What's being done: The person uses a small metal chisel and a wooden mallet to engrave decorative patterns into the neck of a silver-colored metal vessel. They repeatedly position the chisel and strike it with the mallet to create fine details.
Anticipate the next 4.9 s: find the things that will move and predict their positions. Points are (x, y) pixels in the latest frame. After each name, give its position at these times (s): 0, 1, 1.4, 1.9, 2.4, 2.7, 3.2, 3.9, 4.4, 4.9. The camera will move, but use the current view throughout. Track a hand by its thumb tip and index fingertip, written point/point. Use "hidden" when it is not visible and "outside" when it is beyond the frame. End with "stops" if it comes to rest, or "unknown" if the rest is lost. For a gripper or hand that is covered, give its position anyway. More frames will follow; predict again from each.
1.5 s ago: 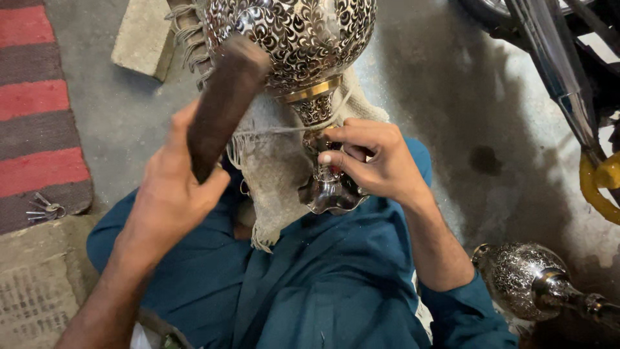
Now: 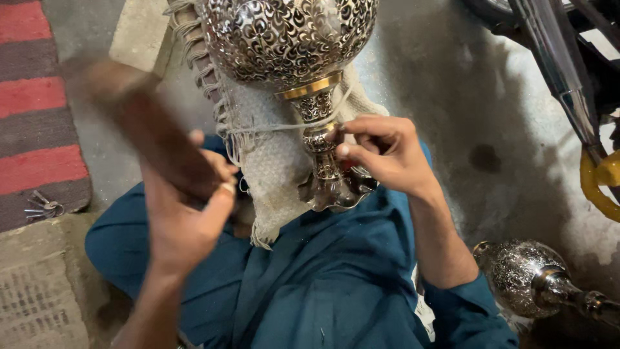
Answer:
dark wooden mallet stick: (155, 136) (247, 136) (248, 143) (249, 139) (239, 144) (227, 123) (246, 147) (245, 146) (243, 144) (237, 144)
small metal chisel: (340, 138) (327, 142) (325, 140) (325, 140) (323, 141) stops
left hand: (230, 181)/(193, 140) (227, 188)/(221, 123) (223, 185)/(226, 119) (223, 181)/(218, 114) (221, 178)/(222, 114) (225, 177)/(223, 114) (229, 177)/(219, 113) (224, 174)/(226, 115) (223, 174)/(223, 110) (215, 176)/(220, 121)
right hand: (339, 151)/(335, 133) (324, 160)/(326, 137) (322, 159)/(323, 136) (322, 161)/(320, 138) (323, 160)/(321, 137) (323, 161)/(319, 139) (321, 161)/(319, 139) (320, 163)/(316, 138) stops

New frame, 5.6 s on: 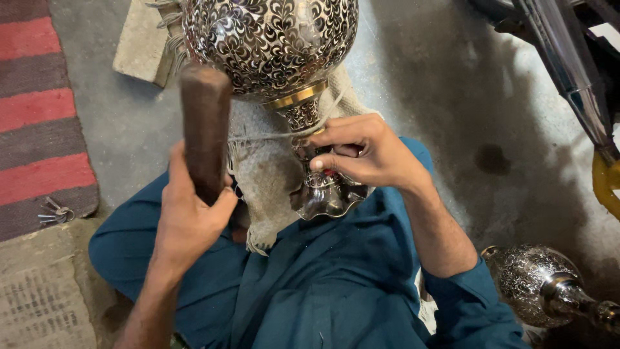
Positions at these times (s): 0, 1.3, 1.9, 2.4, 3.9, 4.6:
dark wooden mallet stick: (206, 136) (212, 128) (229, 149) (230, 140) (221, 229) (221, 229)
small metal chisel: (310, 150) (310, 150) (309, 149) (309, 149) (366, 170) (409, 149)
left hand: (232, 188)/(203, 134) (218, 180)/(207, 114) (209, 181)/(210, 125) (213, 185)/(203, 122) (298, 208)/(312, 193) (297, 203)/(307, 192)
right hand: (313, 168)/(310, 145) (313, 169)/(307, 144) (311, 166)/(307, 142) (309, 168)/(304, 144) (362, 178)/(358, 161) (404, 154)/(401, 147)

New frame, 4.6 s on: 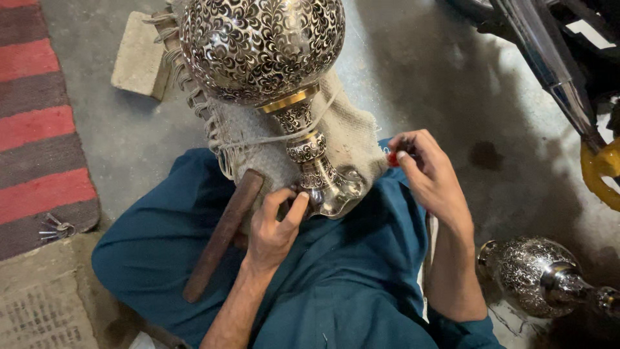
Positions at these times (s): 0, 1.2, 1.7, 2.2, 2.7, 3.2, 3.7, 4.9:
dark wooden mallet stick: (224, 235) (230, 224) (155, 237) (237, 178) (244, 149) (249, 145) (243, 152) (250, 139)
small metal chisel: (403, 148) (346, 145) (328, 151) stops
left hand: (296, 207)/(305, 195) (240, 248)/(224, 223) (241, 217)/(205, 202) (230, 222)/(219, 176) (229, 201)/(221, 142) (226, 188)/(224, 116) (219, 182)/(233, 123) (230, 181)/(227, 115)
right hand: (398, 153)/(395, 147) (345, 162)/(339, 136) (329, 166)/(320, 145) (330, 165)/(323, 142) (329, 167)/(327, 140) (328, 166)/(325, 142) (329, 165)/(325, 142) (329, 164)/(321, 148)

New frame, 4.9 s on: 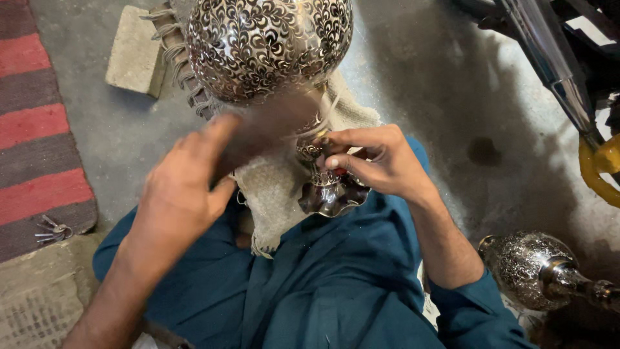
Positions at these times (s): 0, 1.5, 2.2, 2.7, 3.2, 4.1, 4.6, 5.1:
dark wooden mallet stick: (254, 139) (225, 169) (254, 163) (240, 144) (251, 158) (245, 157) (232, 152) (246, 161)
small metal chisel: (326, 148) (319, 148) (319, 148) stops
left hand: (233, 181)/(230, 114) (243, 208)/(226, 183) (234, 200)/(233, 143) (230, 187)/(213, 129) (230, 194)/(229, 139) (221, 187)/(225, 134) (232, 192)/(212, 143) (222, 194)/(225, 141)
right hand: (331, 163)/(323, 146) (322, 166)/(314, 144) (322, 166)/(312, 140) (322, 167)/(315, 141) (321, 170)/(316, 145) (322, 170)/(312, 143) stops

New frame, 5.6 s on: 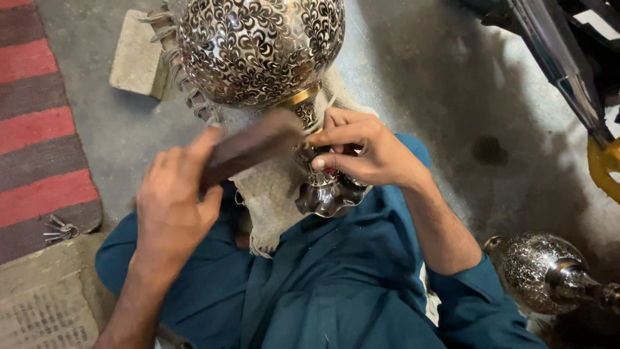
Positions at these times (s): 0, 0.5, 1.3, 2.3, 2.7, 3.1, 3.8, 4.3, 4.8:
dark wooden mallet stick: (239, 153) (200, 144) (236, 161) (226, 224) (226, 224) (244, 205) (237, 160) (254, 129) (250, 139)
small metal chisel: (310, 151) (309, 151) (331, 139) (385, 122) (380, 148) (355, 150) (343, 151) stops
left hand: (215, 187)/(215, 131) (217, 177)/(187, 131) (212, 205)/(209, 148) (310, 214)/(314, 203) (301, 203)/(304, 196) (261, 218)/(240, 188) (227, 201)/(213, 145) (223, 162)/(243, 85) (219, 161)/(253, 96)
right hand: (316, 169)/(308, 143) (315, 168)/(305, 144) (331, 146)/(322, 127) (392, 127)/(389, 113) (382, 148)/(382, 133) (348, 159)/(351, 141) (338, 161)/(338, 144) stops

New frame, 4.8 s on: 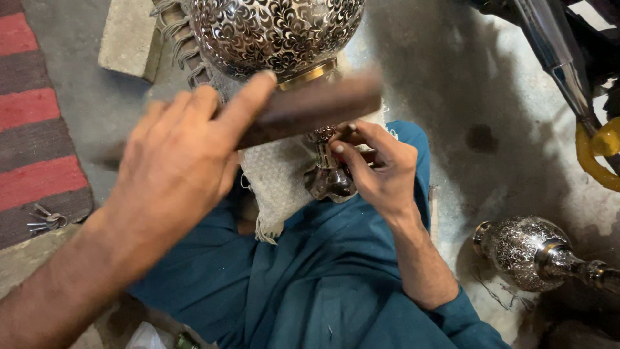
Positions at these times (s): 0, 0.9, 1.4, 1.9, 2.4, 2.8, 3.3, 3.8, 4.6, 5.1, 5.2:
dark wooden mallet stick: (262, 118) (228, 125) (261, 110) (216, 114) (227, 102) (226, 114) (213, 117) (262, 112) (241, 120) (214, 156) (226, 150)
small metal chisel: (345, 134) (346, 138) (348, 133) (346, 136) (345, 131) (347, 133) (347, 130) (346, 130) (380, 113) (336, 127) (334, 130)
left hand: (226, 143)/(265, 73) (219, 127)/(262, 74) (235, 147)/(256, 66) (229, 121)/(267, 63) (235, 111)/(264, 62) (238, 126)/(262, 61) (220, 117)/(262, 65) (228, 133)/(267, 66) (238, 178)/(204, 117) (252, 187)/(232, 165) (248, 190)/(230, 163)
right hand: (338, 145)/(340, 129) (340, 145)/(343, 124) (342, 142)/(344, 125) (340, 142)/(344, 124) (337, 141)/(342, 121) (340, 142)/(343, 122) (340, 142)/(344, 122) (340, 141)/(343, 121) (372, 122)/(371, 112) (337, 142)/(331, 119) (335, 144)/(331, 120)

